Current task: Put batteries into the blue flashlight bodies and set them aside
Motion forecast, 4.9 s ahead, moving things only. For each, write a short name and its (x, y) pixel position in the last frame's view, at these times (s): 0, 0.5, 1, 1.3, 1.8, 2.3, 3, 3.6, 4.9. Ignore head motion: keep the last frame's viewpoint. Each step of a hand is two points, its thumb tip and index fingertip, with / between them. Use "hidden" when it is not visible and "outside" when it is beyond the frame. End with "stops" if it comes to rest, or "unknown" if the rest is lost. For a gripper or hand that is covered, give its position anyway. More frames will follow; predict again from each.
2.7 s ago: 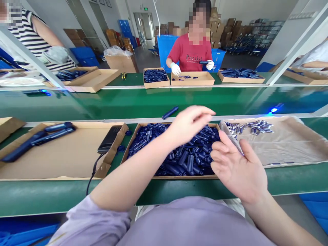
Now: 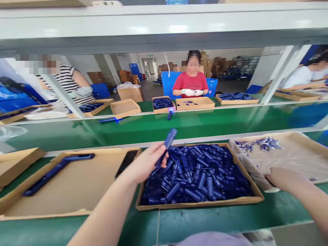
blue flashlight body: (167, 146) (216, 164) (215, 165) (214, 163) (208, 159) (209, 159) (210, 161) (209, 160) (222, 180)
blue and silver battery: hidden (261, 161) (228, 173) (235, 168) (225, 167) (216, 167) (220, 168) hidden hidden
left hand: (165, 146)/(166, 151) (217, 162)/(223, 162) (214, 161)/(218, 159) (213, 160)/(217, 156) (210, 160)/(212, 153) (210, 160)/(213, 154) (210, 159)/(215, 155) (211, 160)/(216, 158) (223, 167)/(225, 165)

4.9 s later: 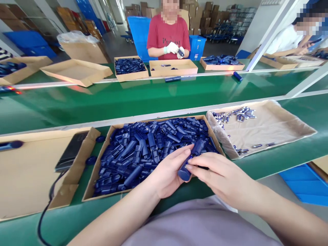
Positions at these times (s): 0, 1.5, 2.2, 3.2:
blue flashlight body: (192, 159) (188, 149) (183, 142) (192, 142)
blue battery cover: hidden hidden (207, 143) (189, 161)
left hand: (191, 150)/(195, 145) (186, 146)/(186, 137) (184, 150)/(187, 135) (187, 148)/(192, 140)
right hand: (206, 171)/(192, 163) (206, 162)/(198, 150) (205, 145)/(205, 140) (198, 154)/(187, 145)

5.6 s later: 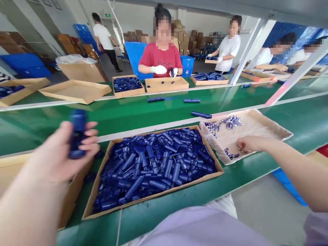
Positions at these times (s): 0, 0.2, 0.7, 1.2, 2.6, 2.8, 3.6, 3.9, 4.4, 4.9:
blue flashlight body: (77, 134) (167, 159) (178, 161) (167, 150) (176, 155) (181, 159) (183, 169) (183, 171) (172, 156) (163, 155)
blue and silver battery: hidden (230, 140) (183, 165) hidden (175, 156) (182, 163) (189, 175) (187, 182) (176, 165) hidden
blue and silver battery: hidden hidden (245, 143) (245, 143) (248, 140) (241, 145) (192, 174) (188, 182) (178, 163) hidden
left hand: (96, 129)/(114, 127) (164, 148)/(173, 146) (175, 153)/(183, 150) (165, 151)/(171, 148) (173, 153)/(182, 150) (178, 156)/(186, 152) (187, 161)/(195, 170) (189, 163)/(200, 162) (174, 154)/(177, 146) (174, 155)/(175, 152)
right hand: (242, 148)/(245, 148) (228, 146)/(228, 143) (187, 166)/(184, 166) (168, 198)/(165, 168) (237, 133)/(235, 134) unknown

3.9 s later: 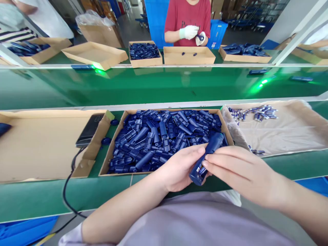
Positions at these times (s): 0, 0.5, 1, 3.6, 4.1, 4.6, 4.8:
blue flashlight body: (206, 159) (191, 136) (183, 133) hidden (252, 83) stops
blue flashlight body: (4, 128) (4, 128) (4, 128) outside (21, 154) (147, 138) (173, 157)
blue and silver battery: (200, 167) (190, 147) hidden hidden hidden hidden hidden
blue and silver battery: (203, 169) (194, 146) hidden hidden hidden hidden hidden
left hand: (207, 148)/(220, 149) (189, 135)/(193, 127) (189, 136)/(190, 133) outside unknown
right hand: (216, 171)/(205, 168) (222, 145)/(211, 135) (194, 132)/(189, 124) unknown

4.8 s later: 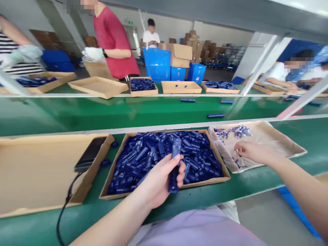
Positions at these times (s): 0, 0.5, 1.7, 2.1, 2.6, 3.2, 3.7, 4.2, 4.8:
blue flashlight body: (175, 165) (182, 158) (184, 158) (187, 163) (198, 172) (194, 167) (194, 168) (195, 168) (192, 166)
blue and silver battery: (238, 151) (195, 160) (186, 164) (183, 171) (194, 178) (190, 170) (190, 172) (192, 173) hidden
blue and silver battery: hidden hidden hidden (233, 155) (197, 179) hidden hidden hidden hidden
blue and silver battery: hidden hidden hidden hidden hidden hidden (238, 153) (226, 158) (192, 177)
left hand: (180, 154)/(183, 159) (179, 149)/(186, 146) (179, 149)/(187, 149) (186, 153)/(198, 155) (198, 162)/(202, 159) (193, 159)/(200, 157) (194, 159)/(199, 156) (194, 158)/(201, 156) (194, 158)/(198, 153)
right hand: (237, 154)/(235, 154) (199, 163)/(193, 156) (222, 154)/(215, 150) (233, 156)/(236, 159) (203, 181)/(198, 181) (240, 163)/(243, 164) (238, 155)/(239, 156) (229, 159)/(227, 155) (207, 186)/(193, 179)

